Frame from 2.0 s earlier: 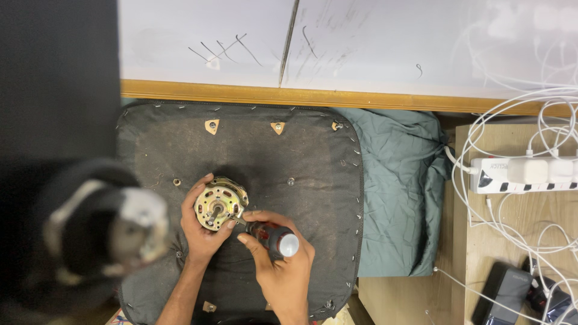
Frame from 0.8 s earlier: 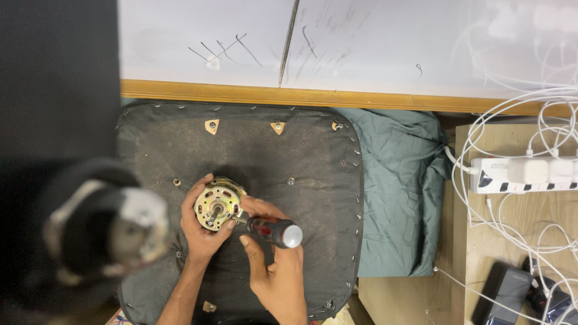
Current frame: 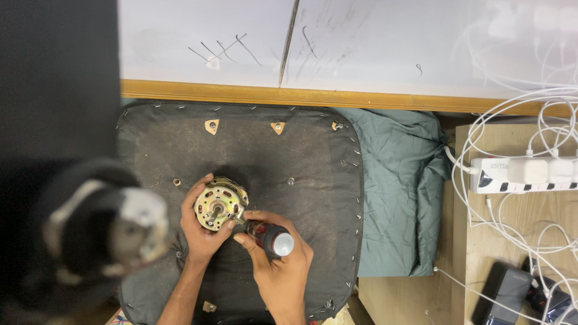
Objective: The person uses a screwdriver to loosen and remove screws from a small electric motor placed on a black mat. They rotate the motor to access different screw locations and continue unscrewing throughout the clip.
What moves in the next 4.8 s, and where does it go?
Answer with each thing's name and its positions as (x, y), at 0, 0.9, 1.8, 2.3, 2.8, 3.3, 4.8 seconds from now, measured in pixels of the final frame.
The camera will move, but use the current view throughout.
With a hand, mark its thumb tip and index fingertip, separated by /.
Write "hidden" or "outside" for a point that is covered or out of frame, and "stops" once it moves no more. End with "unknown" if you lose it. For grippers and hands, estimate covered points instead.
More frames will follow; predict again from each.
small brass-colored electric motor: (220, 205) (220, 205) (208, 197) (196, 201) (194, 200) (205, 196) (207, 201)
red and black screwdriver: (264, 234) (282, 222) (285, 223) (265, 232) (256, 234) (282, 207) (284, 200)
left hand: (235, 218)/(204, 185) (234, 219)/(204, 185) (226, 213)/(188, 178) (227, 211)/(174, 182) (219, 209)/(179, 184) (194, 211)/(208, 176) (231, 209)/(211, 187)
right hand: (239, 235)/(252, 213) (261, 234)/(275, 209) (272, 232)/(293, 215) (245, 236)/(264, 219) (236, 235)/(255, 220) (272, 211)/(285, 197) (294, 199)/(295, 187)

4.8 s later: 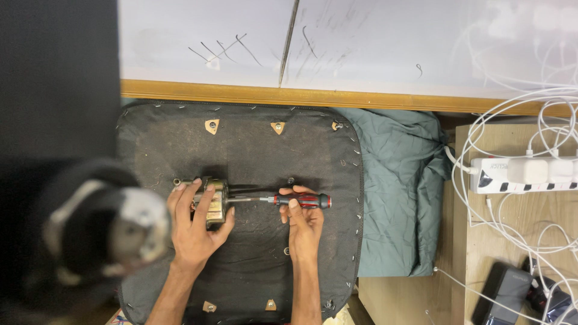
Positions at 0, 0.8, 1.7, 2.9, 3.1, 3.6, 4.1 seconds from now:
right hand: (294, 199)/(295, 187) (290, 205)/(298, 185) (288, 203)/(297, 186) (288, 208)/(295, 188) (283, 200)/(294, 188) (284, 203)/(294, 187) (285, 207)/(293, 189)

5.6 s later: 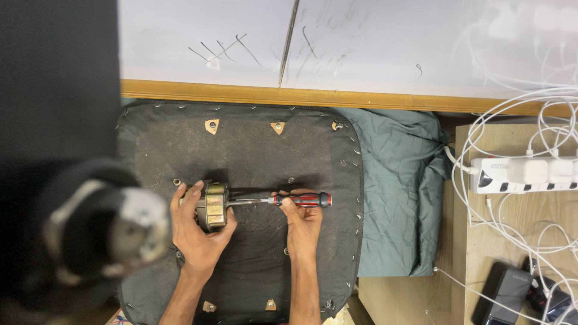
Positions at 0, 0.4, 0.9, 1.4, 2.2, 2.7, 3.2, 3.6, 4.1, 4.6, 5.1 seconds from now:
left hand: (226, 208)/(197, 191) (232, 208)/(205, 196) (235, 220)/(172, 188) (233, 221)/(181, 188) stops
right hand: (284, 198)/(291, 188) (277, 204)/(289, 192) (291, 202)/(294, 186) (287, 210)/(309, 189) (298, 211)/(305, 194) (295, 203)/(304, 189) (297, 209)/(304, 191) (297, 209)/(303, 193) (310, 204)/(303, 193) (293, 208)/(302, 192) (296, 209)/(301, 193)

